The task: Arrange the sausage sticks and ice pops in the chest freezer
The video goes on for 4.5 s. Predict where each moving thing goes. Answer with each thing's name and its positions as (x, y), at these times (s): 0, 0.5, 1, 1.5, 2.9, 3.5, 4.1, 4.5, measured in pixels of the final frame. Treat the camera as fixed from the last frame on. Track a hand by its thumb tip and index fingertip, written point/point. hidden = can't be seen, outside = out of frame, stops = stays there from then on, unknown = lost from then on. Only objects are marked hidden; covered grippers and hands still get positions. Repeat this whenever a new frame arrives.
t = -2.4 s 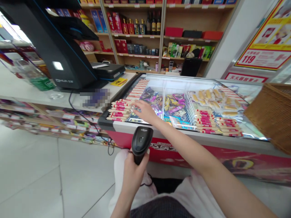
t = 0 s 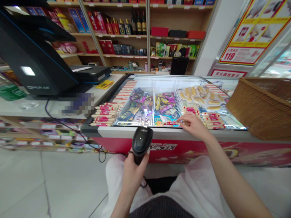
black handheld barcode scanner: (142, 142) (137, 143) (124, 148) (130, 146) (135, 143) (125, 147) (123, 147) (130, 144)
sausage stick with pink label: hidden hidden (107, 106) (130, 114) (172, 123) stops
sausage stick with pink label: hidden hidden hidden hidden hidden hidden (108, 112) (140, 116)
left hand: (147, 152)/(143, 150) (144, 152)/(140, 150) (131, 155)/(128, 158) (136, 154)/(134, 153) (141, 152)/(138, 151) (132, 155)/(129, 157) (130, 155)/(126, 160) (137, 152)/(134, 150)
right hand: (180, 123)/(177, 123) (150, 115)/(146, 115) (112, 109)/(111, 109) (137, 115)/(136, 114) (182, 120)/(176, 118) (117, 118)/(115, 115) (114, 114)/(115, 114) (147, 117)/(146, 115)

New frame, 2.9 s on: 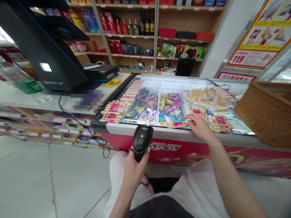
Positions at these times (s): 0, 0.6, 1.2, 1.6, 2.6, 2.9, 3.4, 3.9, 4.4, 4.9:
black handheld barcode scanner: (142, 140) (132, 143) (130, 144) (138, 141) (142, 140) (142, 140) (140, 141) (130, 145) (133, 143) (142, 140)
sausage stick with pink label: hidden hidden (118, 109) (147, 114) (153, 116) (177, 116) (177, 119) (177, 121) (177, 121) hidden
sausage stick with pink label: hidden hidden hidden hidden hidden hidden hidden (115, 109) (129, 107) (146, 116)
left hand: (148, 149)/(144, 148) (139, 152)/(135, 154) (137, 152)/(133, 156) (144, 150)/(140, 147) (149, 148)/(144, 149) (149, 149)/(144, 148) (147, 151)/(142, 149) (136, 153)/(132, 159) (140, 151)/(136, 154) (148, 148)/(144, 148)
right hand: (188, 121)/(182, 119) (125, 115)/(123, 113) (122, 111)/(123, 112) (155, 116)/(153, 114) (163, 116)/(159, 113) (185, 117)/(179, 115) (158, 113)/(154, 113) (121, 112)/(119, 112) (135, 109)/(136, 110) (153, 116)/(150, 116)

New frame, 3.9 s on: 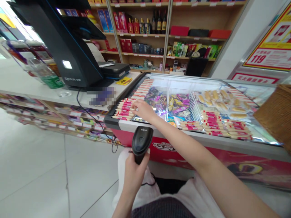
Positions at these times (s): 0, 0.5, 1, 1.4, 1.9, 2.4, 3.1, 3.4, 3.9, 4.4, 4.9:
black handheld barcode scanner: (142, 142) (145, 141) (155, 139) (154, 138) (154, 139) (155, 139) (150, 139) (144, 141) (146, 141) (154, 139) (153, 138)
sausage stick with pink label: (128, 106) (143, 105) (159, 116) (159, 115) (185, 113) (190, 121) hidden hidden hidden hidden hidden
sausage stick with pink label: hidden hidden hidden hidden hidden hidden hidden (129, 102) (143, 106) (157, 116) (157, 116)
left hand: (149, 151)/(144, 156) (152, 150)/(148, 152) (161, 148)/(156, 148) (162, 147)/(157, 149) (161, 148)/(156, 149) (162, 149)/(158, 148) (156, 148)/(152, 147) (149, 150)/(146, 151) (152, 150)/(149, 149) (160, 147)/(155, 146) (160, 147)/(155, 146)
right hand: (133, 110)/(132, 110) (149, 108)/(149, 108) (166, 116)/(162, 115) (167, 116)/(163, 115) (192, 115)/(186, 113) (192, 126)/(187, 119) (156, 110)/(153, 108) (134, 107)/(133, 107) (149, 110)/(149, 110) (164, 117)/(160, 116) (164, 117)/(160, 116)

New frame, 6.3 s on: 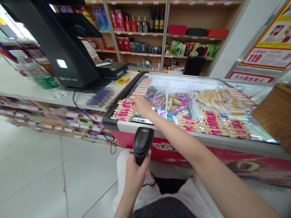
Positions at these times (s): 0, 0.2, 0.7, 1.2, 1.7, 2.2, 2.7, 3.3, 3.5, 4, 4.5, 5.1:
black handheld barcode scanner: (143, 143) (144, 142) (153, 140) (153, 139) (153, 140) (149, 140) (145, 142) (154, 139) (154, 139) (154, 139) (155, 140) (144, 142)
sausage stick with pink label: (127, 101) (130, 101) (158, 113) (156, 115) (186, 110) hidden hidden hidden hidden hidden hidden hidden
sausage stick with pink label: hidden hidden hidden hidden hidden hidden (129, 101) (158, 112) (159, 114) (161, 113) (188, 111) hidden
left hand: (150, 152)/(145, 155) (151, 151)/(146, 154) (160, 149)/(155, 151) (161, 147)/(156, 149) (161, 149)/(155, 149) (157, 150)/(152, 149) (151, 151)/(147, 150) (160, 149)/(156, 149) (161, 148)/(156, 150) (161, 149)/(156, 151) (162, 149)/(157, 150) (150, 151)/(147, 149)
right hand: (133, 105)/(132, 105) (137, 103)/(135, 104) (165, 117)/(163, 116) (165, 118)/(162, 118) (193, 113)/(190, 112) (159, 107)/(156, 107) (135, 102)/(133, 102) (168, 113)/(164, 113) (168, 113)/(165, 114) (171, 112)/(168, 111) (198, 112)/(192, 111) (141, 102)/(136, 100)

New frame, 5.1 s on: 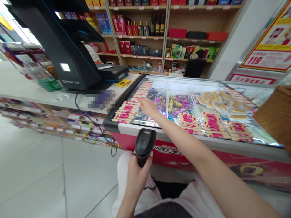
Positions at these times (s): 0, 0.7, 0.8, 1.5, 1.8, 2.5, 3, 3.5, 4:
black handheld barcode scanner: (145, 145) (150, 142) (151, 142) (151, 142) (150, 142) (146, 145) (141, 146) (149, 143) (151, 142)
sausage stick with pink label: (133, 102) (152, 114) (154, 118) (154, 117) (185, 108) hidden hidden hidden hidden
sausage stick with pink label: hidden hidden hidden hidden hidden hidden (125, 115) (153, 116) (155, 116)
left hand: (151, 154)/(148, 152) (156, 152)/(152, 152) (158, 151)/(153, 152) (159, 151)/(153, 152) (158, 151)/(152, 148) (152, 154)/(148, 155) (148, 155)/(143, 159) (156, 152)/(151, 151) (159, 151)/(154, 152)
right hand: (142, 104)/(137, 103) (161, 117)/(158, 116) (163, 120)/(160, 119) (166, 120)/(162, 118) (192, 111)/(188, 108) (146, 119)/(143, 118) (132, 118)/(131, 118) (159, 118)/(159, 118) (161, 118)/(160, 118)

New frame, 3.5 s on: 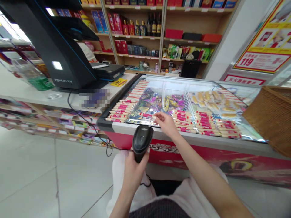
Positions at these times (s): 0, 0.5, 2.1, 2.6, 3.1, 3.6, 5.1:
sausage stick with pink label: hidden hidden (121, 110) (146, 116) (149, 116) (169, 106) hidden
right hand: (153, 117)/(153, 117) (154, 117)/(154, 117) (127, 114)/(126, 115) (152, 114)/(151, 114) (156, 114)/(155, 115) (176, 108)/(173, 105) (142, 112)/(140, 113)

